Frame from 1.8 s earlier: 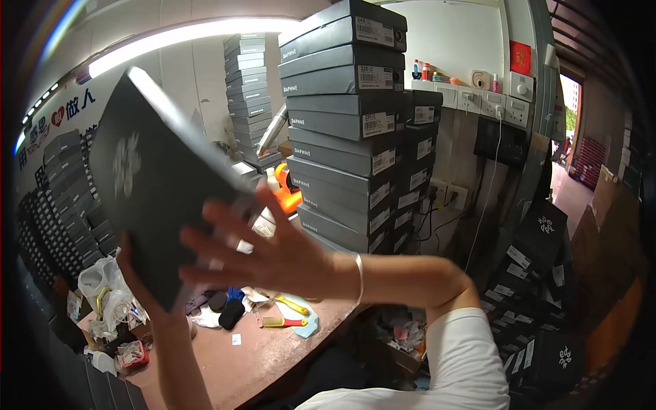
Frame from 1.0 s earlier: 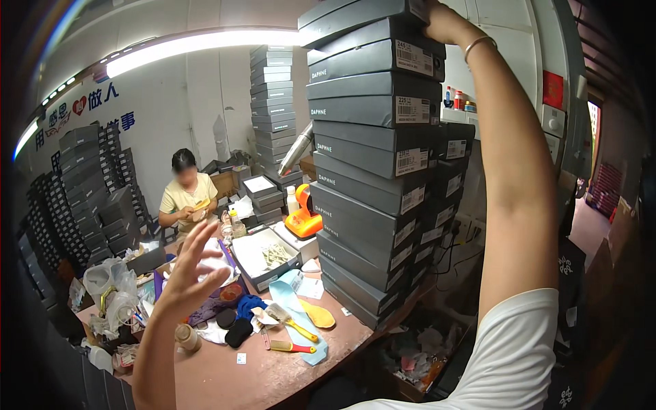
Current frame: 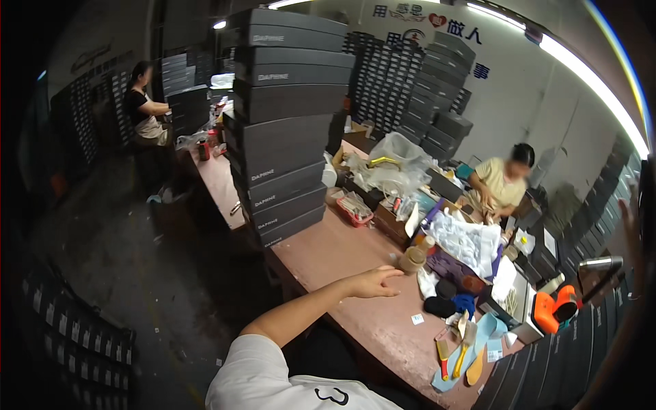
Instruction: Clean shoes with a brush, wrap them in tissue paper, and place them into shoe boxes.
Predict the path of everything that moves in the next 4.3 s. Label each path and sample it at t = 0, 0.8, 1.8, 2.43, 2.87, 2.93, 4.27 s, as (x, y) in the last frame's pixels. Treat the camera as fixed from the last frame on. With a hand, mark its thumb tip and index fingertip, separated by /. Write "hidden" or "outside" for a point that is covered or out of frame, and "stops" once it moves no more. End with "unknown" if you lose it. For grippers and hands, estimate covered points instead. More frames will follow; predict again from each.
dark grey shoe box: (292, 31) hidden (397, 313) (376, 315) (352, 295) stops
grey shoe box lid with white inside: (292, 18) hidden (399, 311) (375, 314) (354, 293) stops
left hand: (395, 296)/(402, 274) (346, 294)/(341, 279) (361, 310)/(358, 316) (348, 296)/(349, 281) (392, 338)/(403, 327) (382, 335)/(391, 326) (408, 309)/(406, 296)
right hand: (616, 214)/(626, 167) (267, 27)/outside (392, 348)/(398, 340) (475, 344)/(508, 328) unknown

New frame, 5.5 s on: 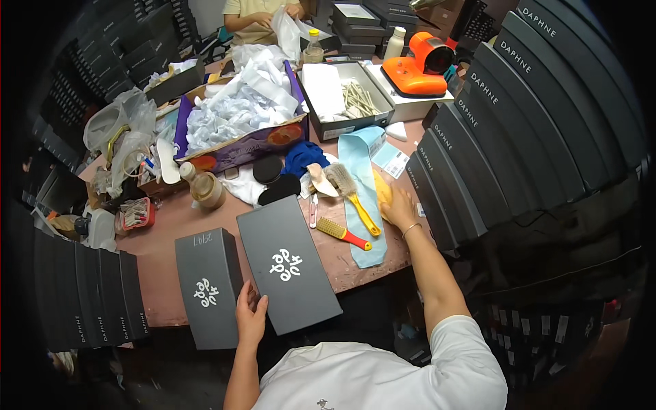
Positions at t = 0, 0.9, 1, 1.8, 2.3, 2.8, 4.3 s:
dark grey shoe box with white logo: (287, 264) (269, 268) stops
yellow cleaning cloth: (382, 192) (318, 294) (304, 292) (209, 173) (232, 181) (278, 284) (234, 252)
left hand: (263, 296)/(249, 279) (306, 288)/(319, 281) (302, 291)/(310, 282) (249, 301)/(237, 291) (248, 302)/(237, 291) (247, 301)/(236, 291) (231, 341)/(221, 316)
right hand: (389, 197)/(396, 185) (312, 271)/(297, 250) (289, 264)/(274, 247) (202, 177)/(191, 160) (222, 153)/(221, 135) (281, 286)/(267, 280) (238, 258)/(216, 256)

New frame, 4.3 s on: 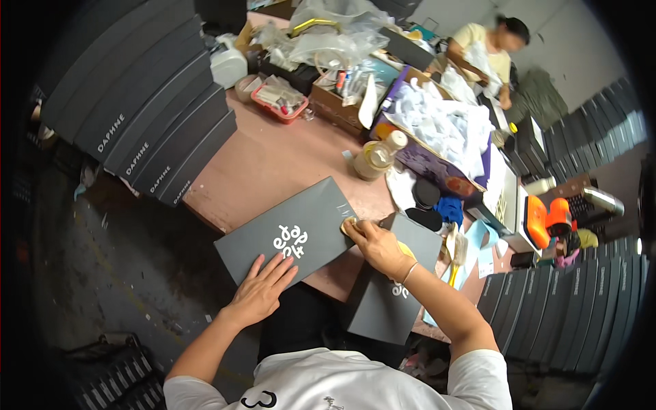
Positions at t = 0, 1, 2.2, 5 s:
dark grey shoe box: (290, 239) (288, 233) (360, 280) (360, 280)
grey shoe box lid with white inside: (290, 239) (288, 232) (368, 288) (368, 288)
yellow cleaning cloth: (357, 229) (350, 232) (321, 163) (321, 163)
left hand: (277, 295)/(296, 269) (284, 297)/(294, 272) (356, 276)/(354, 267) (341, 153)/(332, 132)
right hand: (361, 238)/(347, 220) (359, 237)/(338, 216) (423, 306)/(435, 297) unknown

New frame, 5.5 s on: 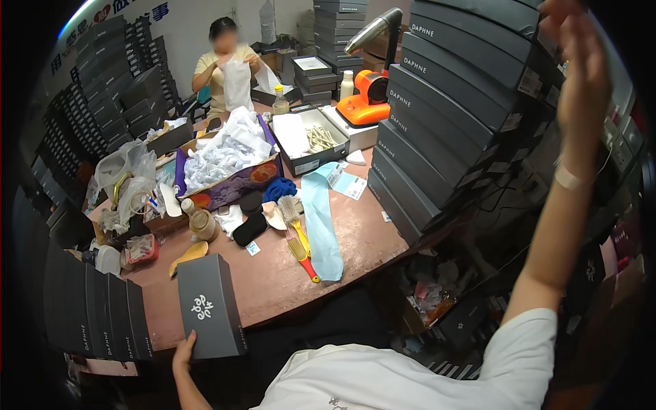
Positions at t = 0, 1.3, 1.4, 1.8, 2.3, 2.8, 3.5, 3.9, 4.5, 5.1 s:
dark grey shoe box: (210, 305) (269, 272) (268, 275) (266, 277) (269, 268) (270, 288) (273, 272) stops
grey shoe box lid with white inside: (204, 305) (261, 260) (258, 264) (251, 259) (262, 266) (215, 296) stops
teal pointed slingback shoe: hidden hidden hidden hidden hidden (265, 272) (267, 238) (289, 211) (212, 271) (258, 324)
white tissue paper wad: hidden hidden hidden hidden hidden hidden hidden hidden (244, 280) (251, 301)
left hand: (194, 332)/(197, 335) (222, 259)/(239, 249) (218, 263)/(232, 253) (221, 275)/(233, 259) (256, 292)/(268, 289) (215, 307)/(206, 298) (306, 269)/(295, 250) (302, 276)/(299, 265) (245, 285)/(230, 274) (233, 302)/(260, 293)

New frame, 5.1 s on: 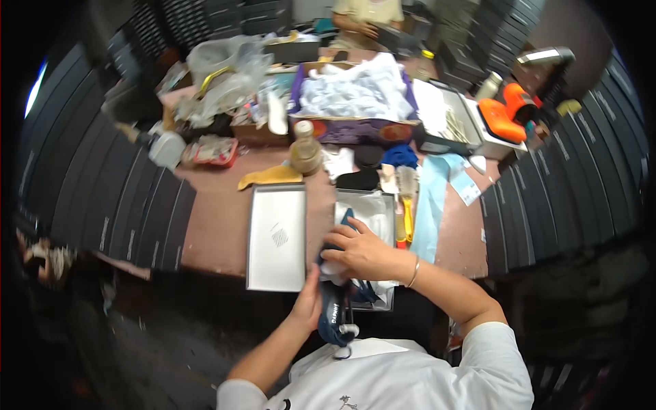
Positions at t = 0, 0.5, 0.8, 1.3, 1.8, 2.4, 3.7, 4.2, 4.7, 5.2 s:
teal pointed slingback shoe: (334, 297) (329, 280) (314, 260) (342, 271) (339, 279) (335, 268) (321, 281) (327, 279) (316, 279) (324, 281)
white toe insert: hidden (323, 261) (307, 247) (333, 248) hidden hidden (317, 265) hidden hidden hidden
white tissue paper wad: (334, 269) (348, 238) (355, 221) hidden hidden hidden (366, 236) (322, 258) (311, 258) (317, 256)
white tissue paper wad: hidden hidden hidden hidden hidden hidden hidden hidden (368, 235) (329, 278)
left hand: (311, 261)/(342, 260) (307, 264)/(323, 254) (288, 242)/(319, 244) (313, 243)/(342, 239) (311, 255)/(340, 253) (303, 263)/(319, 250) (324, 275)/(327, 263) (329, 282)/(327, 257) (302, 264)/(328, 266) (305, 261)/(317, 254)
right hand: (344, 274)/(327, 255) (328, 278)/(323, 256) (358, 230)/(359, 218) (344, 252)/(345, 245) (338, 266)/(338, 260) (312, 265)/(312, 250) (364, 241)/(363, 229) (337, 266)/(333, 255) (376, 243)/(367, 228) (337, 286)/(333, 269)

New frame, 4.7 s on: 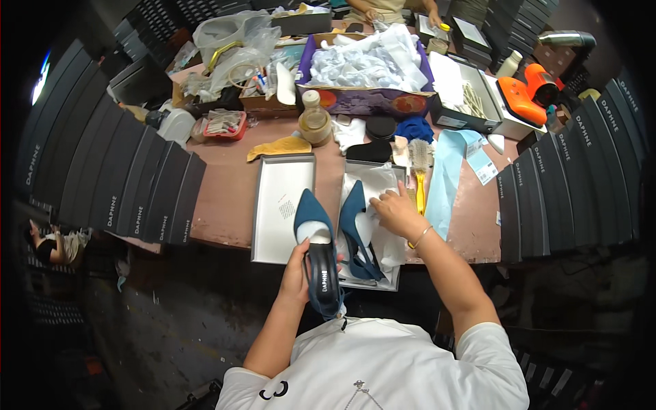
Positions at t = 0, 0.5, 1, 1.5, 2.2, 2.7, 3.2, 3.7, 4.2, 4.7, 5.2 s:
teal pointed slingback shoe: (318, 254) (327, 256) (337, 257) (317, 239) (297, 206) stops
teal pointed slingback shoe: (358, 231) (358, 231) (358, 231) (358, 231) (349, 217) (352, 226) (345, 229) (356, 231) (340, 235) (354, 237) (342, 229)
white toe insert: hidden hidden hidden hidden (353, 215) (346, 211) (356, 212) (346, 215) (337, 217) hidden hidden
white tissue paper wad: (375, 209) (329, 253) (331, 236) (315, 218) (293, 194) stops
white tissue paper wad: hidden hidden hidden hidden hidden hidden hidden hidden (377, 183) (354, 225) (346, 212)
white tissue paper wad: hidden hidden hidden hidden hidden (358, 260) (356, 262) (367, 271) (349, 270) (362, 272) (354, 259)
left hand: (304, 238)/(332, 241) (307, 235)/(321, 228) (327, 244)/(316, 221) (305, 222)/(293, 202) (343, 221)/(355, 221) (328, 213)/(356, 216) (314, 214)/(352, 216) (330, 224)/(356, 218) (307, 223)/(349, 234) (355, 233)/(351, 223) (314, 221)/(350, 232)
right hand: (383, 218)/(375, 202) (337, 262)/(332, 244) (338, 247)/(340, 230) (346, 236)/(353, 181) (362, 264)/(346, 236) (358, 227)/(356, 210) (383, 220)/(375, 205) (351, 230)/(353, 227) (376, 188)/(376, 184) (366, 224)/(355, 206) (363, 277)/(345, 255)

